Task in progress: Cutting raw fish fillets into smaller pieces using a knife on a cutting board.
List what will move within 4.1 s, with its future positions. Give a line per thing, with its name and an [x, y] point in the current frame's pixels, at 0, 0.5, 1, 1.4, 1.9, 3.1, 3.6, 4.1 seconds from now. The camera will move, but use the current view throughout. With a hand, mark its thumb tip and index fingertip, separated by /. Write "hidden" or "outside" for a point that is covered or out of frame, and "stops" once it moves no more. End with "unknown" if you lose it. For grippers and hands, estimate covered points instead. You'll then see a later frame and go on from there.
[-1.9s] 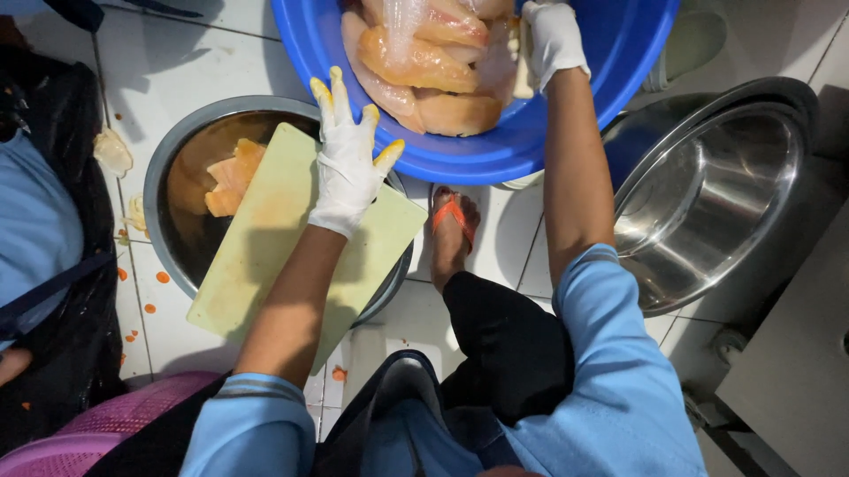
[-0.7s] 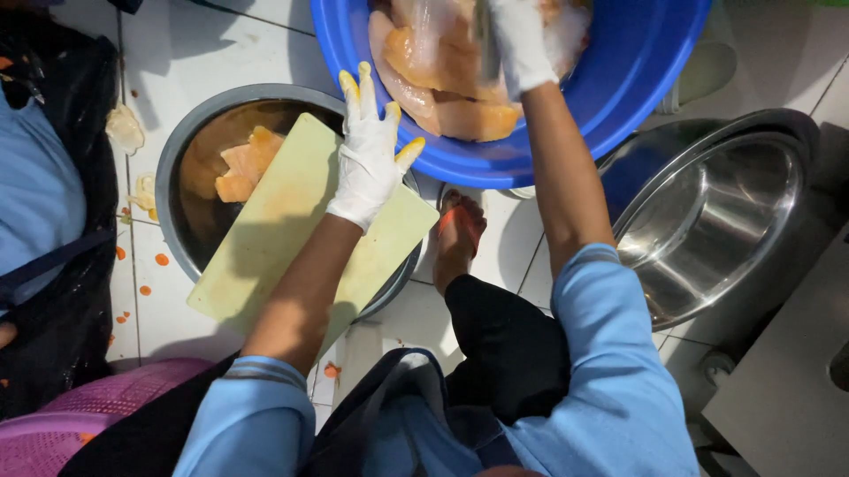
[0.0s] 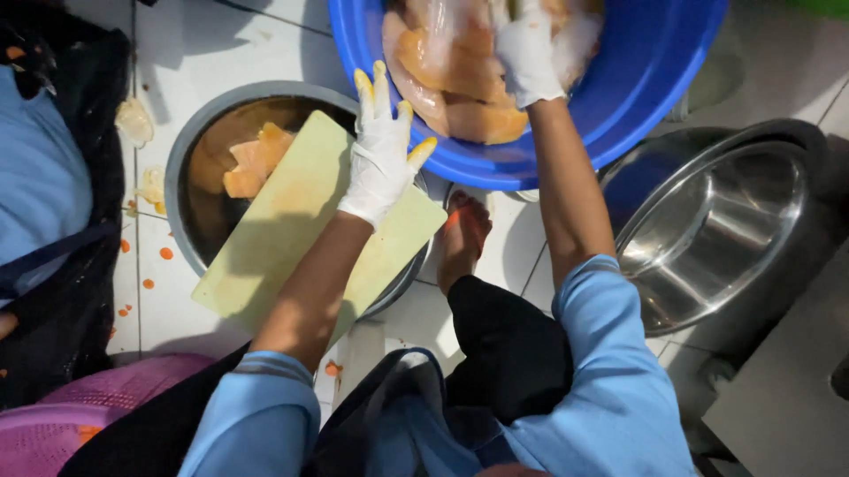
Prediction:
knife with pale handle: [508, 11] [503, 12] [506, 15] [509, 17] [528, 24] [519, 19] [507, 14] [480, 23]
right hand: [487, 17]/outside [487, 16]/outside [486, 30]/[492, 16] [501, 21]/[511, 13] [525, 37]/[529, 16] [504, 9]/outside [497, 33]/[506, 6] [486, 30]/[484, 23]

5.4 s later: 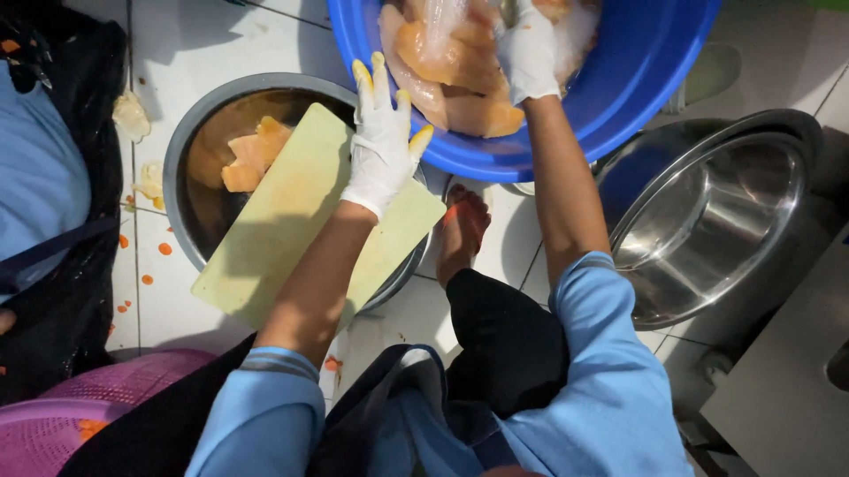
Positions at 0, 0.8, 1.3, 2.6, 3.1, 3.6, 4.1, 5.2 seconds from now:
knife with pale handle: [505, 16] [461, 35] [499, 17] hidden [499, 13] [579, 28] [555, 38] [538, 34]
right hand: [501, 25]/[507, 2] [473, 61]/[474, 34] [494, 27]/[499, 13] [527, 4]/[530, 4] [494, 22]/[503, 14] [571, 37]/[588, 11] [546, 46]/[558, 39] [540, 72]/[549, 71]

